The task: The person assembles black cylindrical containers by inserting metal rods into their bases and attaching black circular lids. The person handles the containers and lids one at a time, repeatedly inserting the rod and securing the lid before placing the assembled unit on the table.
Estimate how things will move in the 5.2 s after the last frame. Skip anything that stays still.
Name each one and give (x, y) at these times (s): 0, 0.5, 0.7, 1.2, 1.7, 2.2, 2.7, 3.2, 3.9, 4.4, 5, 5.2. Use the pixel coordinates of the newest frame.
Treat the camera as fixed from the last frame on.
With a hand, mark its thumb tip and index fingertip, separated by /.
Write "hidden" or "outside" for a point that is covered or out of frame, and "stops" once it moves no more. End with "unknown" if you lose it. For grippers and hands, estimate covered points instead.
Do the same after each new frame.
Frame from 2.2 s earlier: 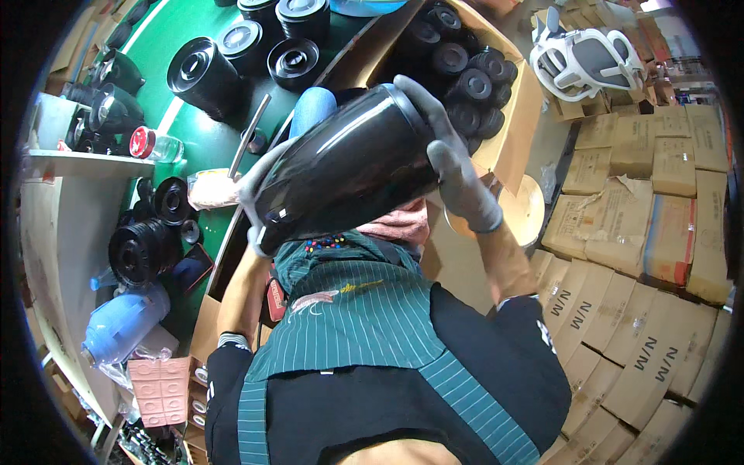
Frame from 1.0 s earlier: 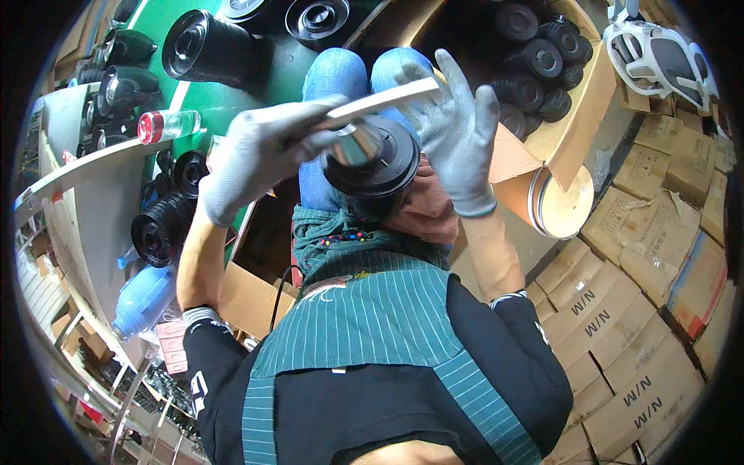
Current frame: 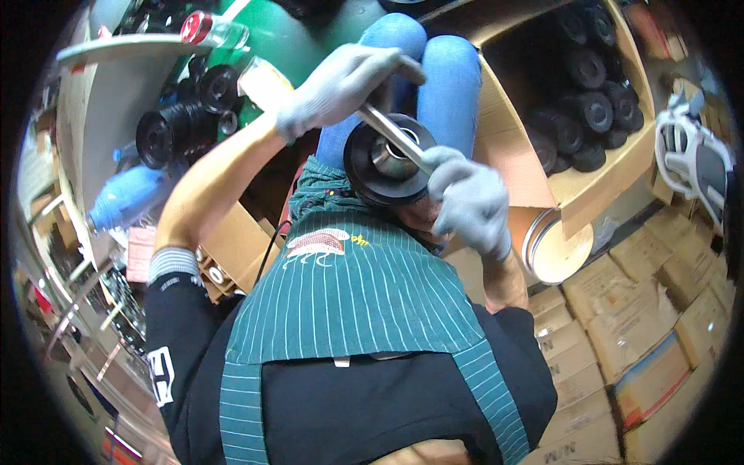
metal T-handle wrench: (393, 139) (406, 143) (404, 146) (361, 115) (375, 177) (392, 156) (398, 98) (383, 106) (382, 117) (391, 126) (399, 149) (404, 130)
left hand: (396, 60)/(421, 78) (498, 98)/(486, 123) (526, 130)/(505, 160) (396, 278)/(481, 215) (417, 382)/(467, 346) (385, 191)/(339, 160) (378, 134)/(350, 127) (396, 153)/(345, 128) (391, 146)/(347, 126) (379, 144)/(357, 116) (377, 141)/(397, 115) (384, 144)/(387, 109)
right hand: (441, 225)/(454, 227) (358, 253)/(368, 242) (318, 226)/(324, 209) (357, 195)/(339, 189) (385, 97)/(325, 102) (444, 23)/(360, 21) (551, 72)/(496, 23) (395, 41)/(376, 40) (411, 58)/(388, 50) (453, 96)/(439, 84) (462, 190)/(454, 171) (479, 154)/(480, 129)

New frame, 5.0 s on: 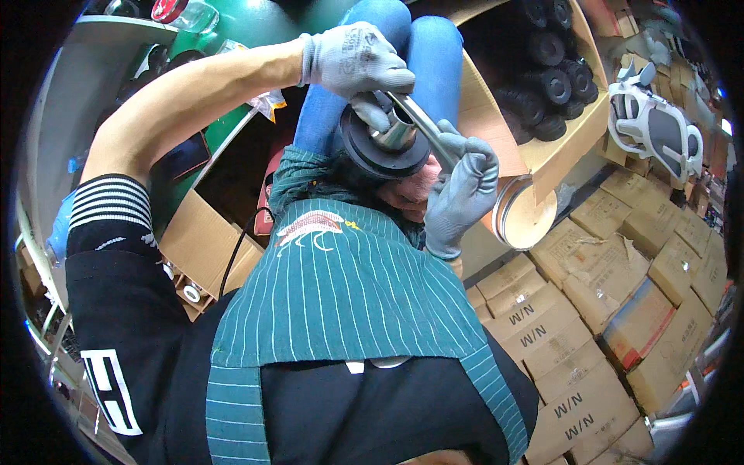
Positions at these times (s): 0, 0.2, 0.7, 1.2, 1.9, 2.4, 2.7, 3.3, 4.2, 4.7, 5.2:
black thermos jug: (379, 151) (379, 151) (390, 167) (387, 183) outside hidden outside stops
metal T-handle wrench: (407, 119) (412, 103) (308, 28) (308, 20) (311, 8) outside stops
black thermos jug: hidden hidden hidden hidden hidden hidden hidden hidden (373, 60) (295, 78) (307, 71)
left hand: (376, 115)/(398, 88) (387, 116)/(390, 82) (307, 42)/(285, 39) (301, 44)/(287, 33) outside unknown
right hand: (476, 153)/(463, 137) (484, 121)/(479, 100) (375, 222)/(419, 144) (383, 232)/(417, 167) (502, 23)/(453, 4) (446, 41)/(414, 37) (441, 42)/(416, 37) (433, 27)/(412, 21) (425, 117)/(451, 85) outside outside

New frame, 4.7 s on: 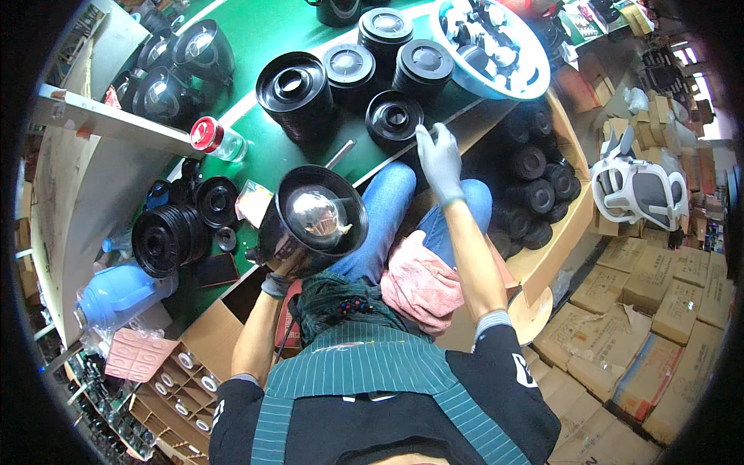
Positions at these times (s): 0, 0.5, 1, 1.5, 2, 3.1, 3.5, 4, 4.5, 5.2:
metal T-handle wrench: (339, 156) (339, 156) (339, 156) (339, 156) (339, 156) (339, 156) (339, 156) (331, 171) (434, 228) (410, 220)
black thermos jug: (312, 219) (322, 214) (355, 231) (374, 244) (381, 264) (384, 276) (394, 272) (402, 267) (388, 283) (388, 283)
black round base lid: (394, 117) (400, 134) (425, 230) (443, 238) (432, 256) (451, 280) (457, 272) (415, 249) (420, 252) (409, 267)
left hand: (292, 239)/(303, 226) (298, 241)/(308, 228) (341, 238)/(349, 222) (324, 235)/(325, 213) (332, 265)/(350, 251) (333, 255)/(345, 229) (340, 258)/(347, 225) (318, 185)/(316, 156) (401, 234)/(421, 201) (462, 272)/(473, 218)
right hand: (418, 129)/(436, 127) (423, 144)/(429, 121) (422, 279)/(435, 243) (438, 274)/(448, 235) (426, 211)/(399, 227) (452, 241)/(425, 229) (463, 241)/(438, 211) (406, 239)/(418, 209) (508, 219)/(471, 185) (384, 169)/(362, 183)

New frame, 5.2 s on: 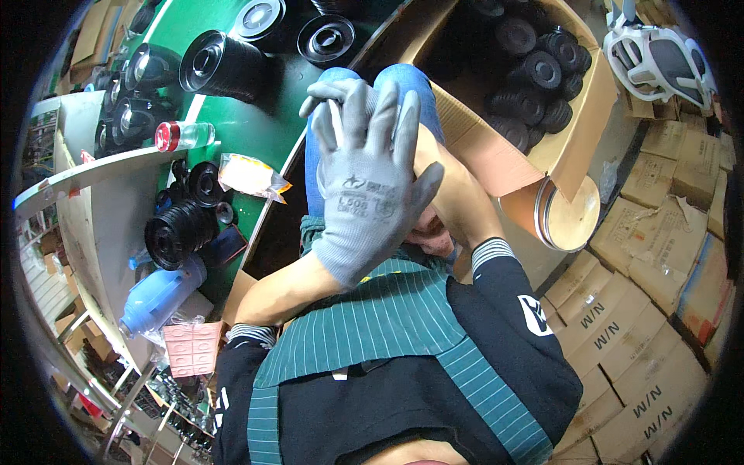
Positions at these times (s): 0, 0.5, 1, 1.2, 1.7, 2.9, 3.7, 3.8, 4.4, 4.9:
metal T-handle wrench: (337, 122) (345, 169) (360, 164) (361, 166) (342, 139) hidden (272, 105) stops
black thermos jug: (361, 202) (361, 202) (361, 202) (361, 202) (361, 202) (304, 81) outside stops
black thermos jug: (151, 69) (151, 69) (151, 69) (151, 69) (151, 69) (151, 69) (153, 61) (153, 61) (110, 92) (287, 153)
black round base lid: (360, 176) (352, 191) (352, 188) (359, 185) (324, 178) (348, 10) hidden hidden hidden hidden
left hand: (429, 166)/(407, 93) (296, 125)/(303, 95) (395, 100)/(402, 113) (448, 115)/(447, 127) (368, 60)/(387, 79) (245, 145)/(220, 107) (167, 51)/(156, 42) (163, 59)/(156, 49) (124, 139)/(111, 116) (219, 192)/(210, 172)
right hand: (316, 85)/(303, 109) (433, 130)/(404, 168) (382, 273)/(411, 258) (357, 287)/(375, 269) (346, 238)/(335, 189) (366, 101)/(366, 56) (402, 93)/(372, 99) (400, 93)/(370, 99) (213, 146)/(154, 99) (352, 201)/(359, 168)

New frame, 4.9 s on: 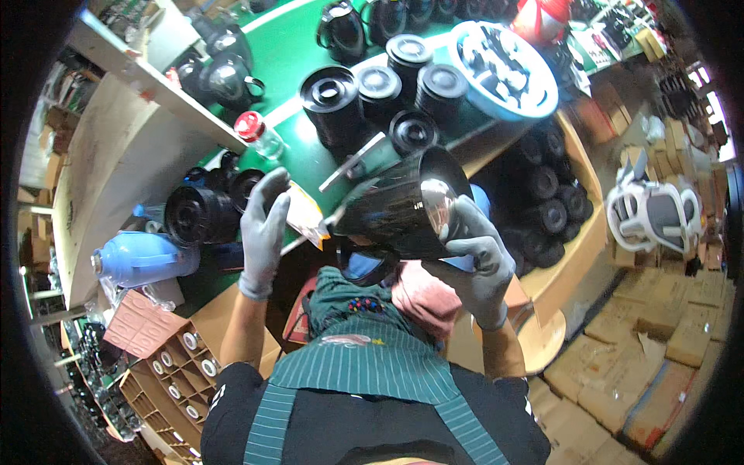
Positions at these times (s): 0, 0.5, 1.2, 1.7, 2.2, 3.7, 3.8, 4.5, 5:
black thermos jug: (398, 212) (335, 252) (339, 221) (359, 225) (378, 232) (403, 240) (409, 234) (413, 227) (412, 251)
black round base lid: (414, 131) (414, 131) (408, 134) (420, 176) (442, 226) (462, 242) (464, 234) (466, 225) (461, 246)
left hand: (297, 207)/(294, 186) (333, 249)/(344, 231) (335, 240)/(345, 228) (339, 241)/(349, 229) (359, 234)/(369, 221) (342, 211)/(349, 196) (346, 207)/(349, 188) (349, 195)/(362, 173) (372, 217)/(393, 224)
right hand: (423, 267)/(448, 245) (388, 281)/(374, 250) (427, 133)/(440, 141) (428, 209)/(442, 176) (439, 274)/(451, 246) (457, 287)/(482, 206) (480, 264)/(477, 192) (477, 244)/(484, 183) (435, 307)/(452, 235)

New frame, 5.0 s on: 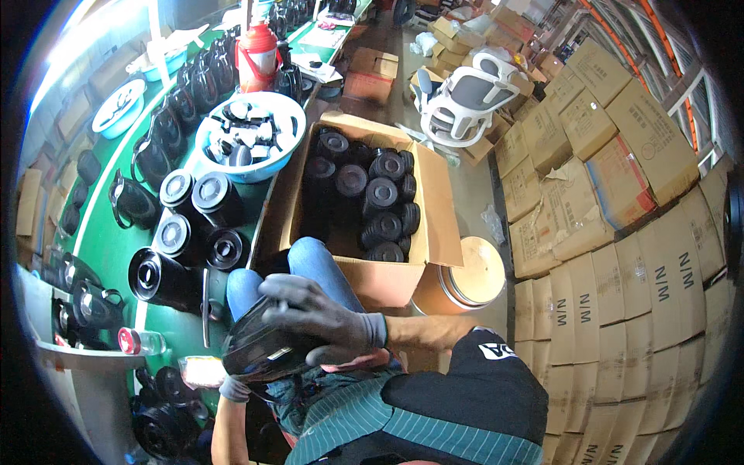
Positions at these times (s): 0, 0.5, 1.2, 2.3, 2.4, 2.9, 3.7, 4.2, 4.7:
black thermos jug: (273, 339) (261, 332) (264, 333) (287, 303) (289, 297) (275, 318) (288, 324) (268, 324) (277, 317)
black round base lid: (291, 308) (290, 289) (306, 282) (350, 272) (357, 271) (328, 306) (307, 312) (306, 307) (325, 285)
left hand: (243, 336)/(266, 325) (226, 346)/(212, 325) (226, 347)/(213, 323) (292, 351)/(257, 324) (289, 344)/(250, 321) (262, 347)/(244, 344) (241, 313)/(272, 303) (211, 328)/(225, 313) (245, 362)/(220, 331)
right hand: (309, 364)/(267, 313) (295, 283)/(264, 252) (312, 284)/(286, 276) (345, 272)/(317, 266) (345, 268)/(321, 264) (315, 275)/(288, 285) (324, 355)/(288, 290) (322, 359)/(292, 287) (318, 261)/(291, 275)

